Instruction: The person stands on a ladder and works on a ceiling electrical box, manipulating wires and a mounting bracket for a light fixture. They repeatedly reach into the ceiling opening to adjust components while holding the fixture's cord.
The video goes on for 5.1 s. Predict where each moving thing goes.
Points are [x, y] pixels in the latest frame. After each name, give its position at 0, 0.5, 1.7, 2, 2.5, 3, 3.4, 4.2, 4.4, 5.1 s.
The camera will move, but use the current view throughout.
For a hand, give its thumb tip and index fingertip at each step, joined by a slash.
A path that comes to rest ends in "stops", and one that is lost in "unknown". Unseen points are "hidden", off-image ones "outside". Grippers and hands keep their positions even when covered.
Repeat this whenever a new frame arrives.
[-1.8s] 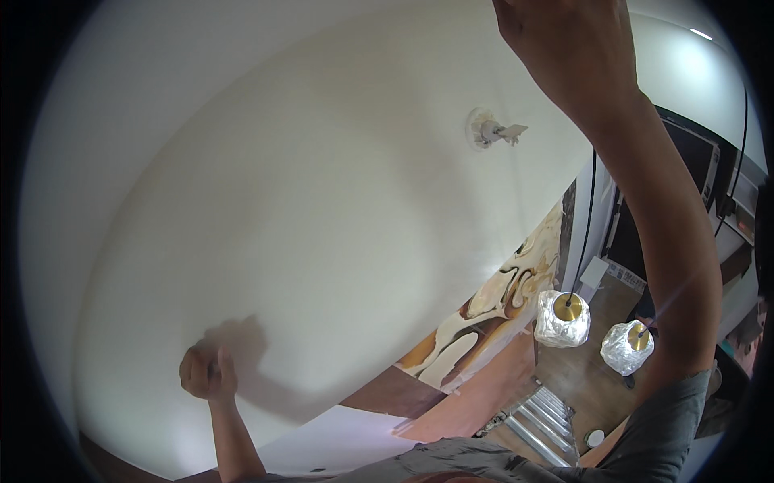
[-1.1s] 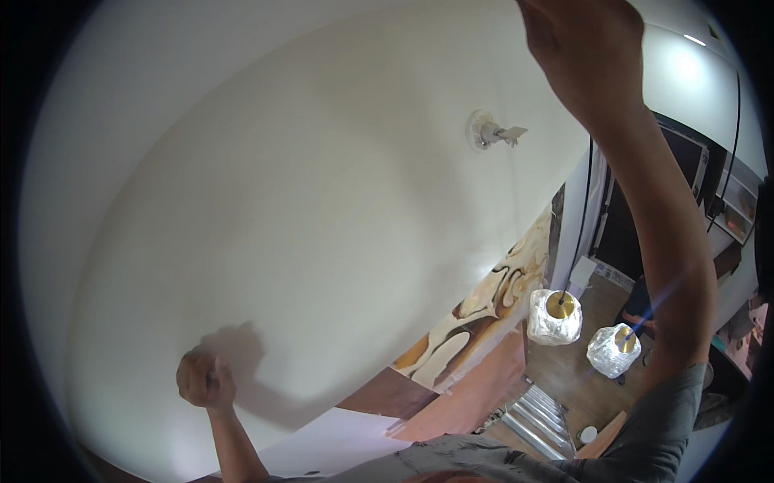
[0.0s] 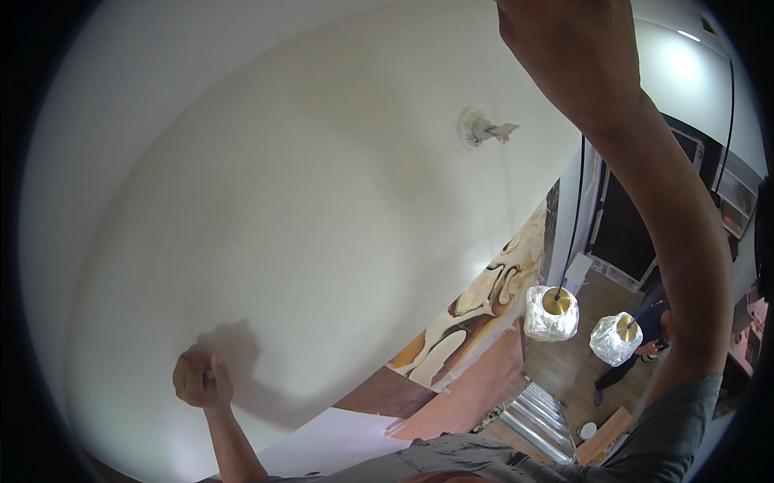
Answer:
left hand: [208, 349]/[208, 358] [209, 344]/[209, 353] [209, 347]/[207, 355] [209, 349]/[206, 358] [207, 347]/[207, 355] [206, 347]/[205, 358] [205, 345]/[204, 359] [206, 345]/[205, 358] [207, 346]/[205, 357] [323, 64]/[342, 60]
right hand: outside outside outside outside outside outside outside outside outside [603, 213]/[587, 191]

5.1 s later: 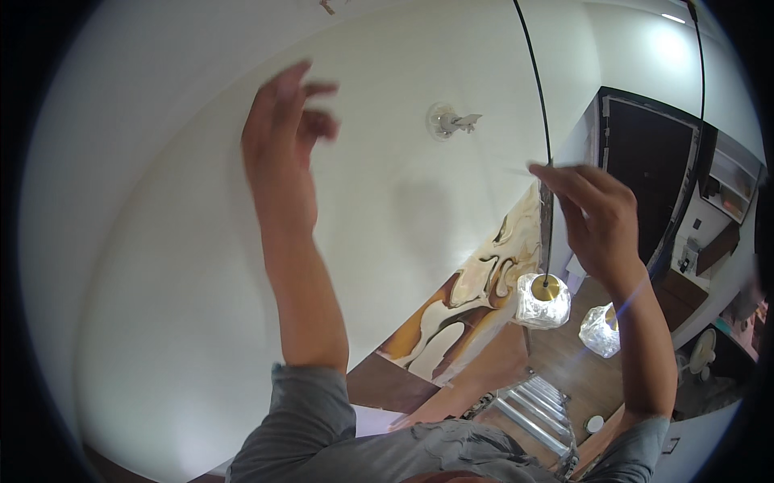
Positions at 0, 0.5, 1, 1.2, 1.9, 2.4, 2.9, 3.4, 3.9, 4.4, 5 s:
thin metal cutter blade: [522, 173] [571, 325] [580, 395] [588, 386] [578, 391] [575, 393] [558, 232] outside outside hidden hidden
left hand: [284, 84]/[305, 76] [326, 11]/[340, 12] outside [377, 4]/[392, 5] [313, 12]/[331, 1] [331, 9]/[341, 1] [215, 213]/[217, 233] [159, 270]/[158, 298] [160, 268]/[159, 297] [161, 268]/[158, 297] [171, 265]/[165, 289]
right hand: [560, 189]/[537, 168] [615, 367]/[607, 353] [587, 406]/[586, 396] [593, 400]/[593, 389] [584, 404]/[583, 395] [581, 406]/[581, 396] [579, 247]/[571, 234] outside outside outside outside

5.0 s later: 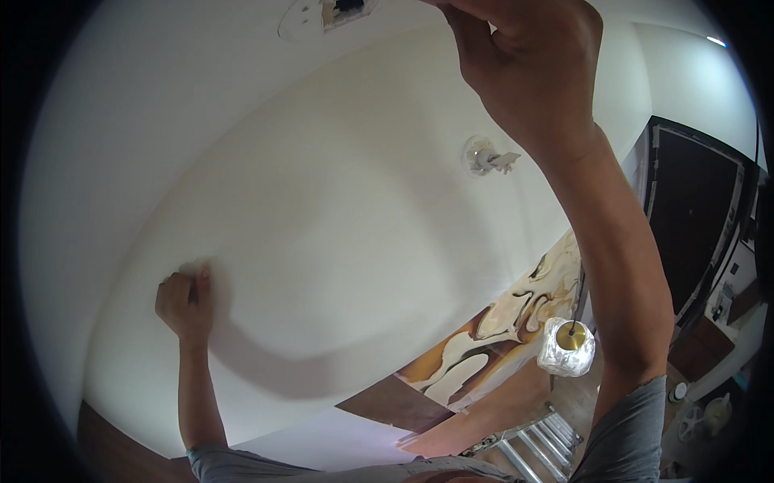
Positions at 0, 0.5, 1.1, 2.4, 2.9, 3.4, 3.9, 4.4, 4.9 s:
thin metal cutter blade: hidden [366, 4] [354, 33] hidden [355, 20] [372, 7] [366, 11] [366, 42] [367, 68]
right hand: outside outside [392, 47]/[375, 34] outside [412, 22]/[390, 15] [425, 7]/outside [424, 5]/outside [408, 4]/[396, 2] [406, 3]/[389, 0]

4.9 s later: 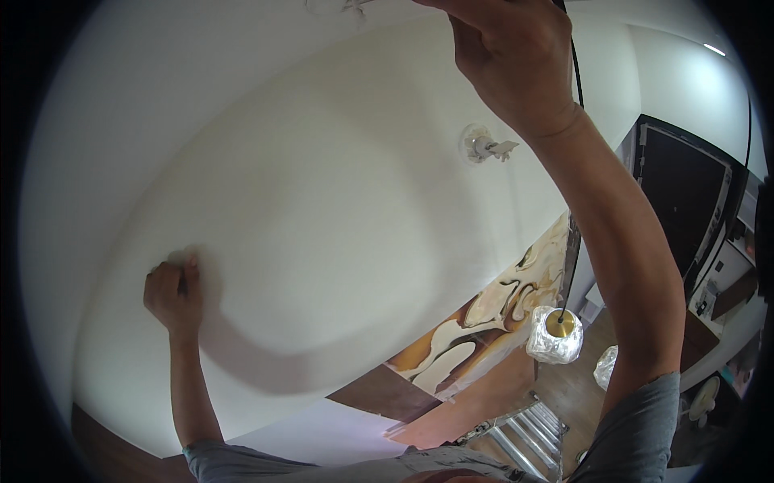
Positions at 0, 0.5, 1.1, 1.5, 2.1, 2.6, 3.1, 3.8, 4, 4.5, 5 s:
thin metal cutter blade: [381, 49] [377, 71] hidden hidden hidden hidden hidden hidden hidden hidden hidden
right hand: outside [441, 58]/[403, 51] outside [435, 14]/[405, 10] outside outside [462, 20]/[434, 18] outside [455, 1]/[439, 1] outside outside

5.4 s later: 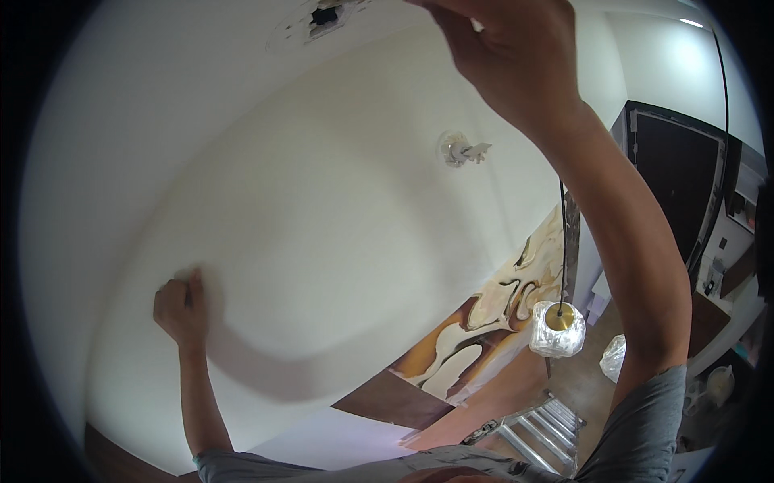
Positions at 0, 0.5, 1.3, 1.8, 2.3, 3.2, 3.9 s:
thin metal cutter blade: hidden hidden hidden [373, 85] [450, 46] hidden outside
left hand: [193, 272]/[188, 298] [193, 271]/[189, 299] [193, 273]/[187, 298] [192, 274]/[187, 298] [338, 291]/[338, 313] [393, 312]/[383, 321] [384, 317]/[377, 325]
right hand: outside [397, 6]/[370, 2] [393, 4]/outside [424, 73]/[395, 71] [501, 64]/[466, 48] outside outside

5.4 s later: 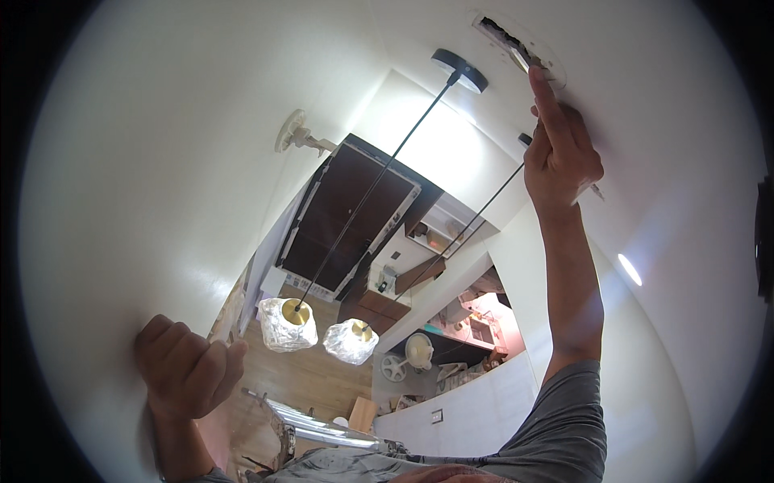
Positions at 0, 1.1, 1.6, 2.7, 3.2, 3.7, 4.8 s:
thin metal cutter blade: [521, 60] [515, 55] [518, 58] [497, 41] [495, 40] [500, 41] [492, 39]
right hand: [544, 104]/[530, 74] [539, 98]/[523, 66] [535, 98]/[522, 63] [525, 88]/[510, 52] [523, 93]/[504, 51] [528, 86]/[508, 51] [520, 94]/[501, 47]

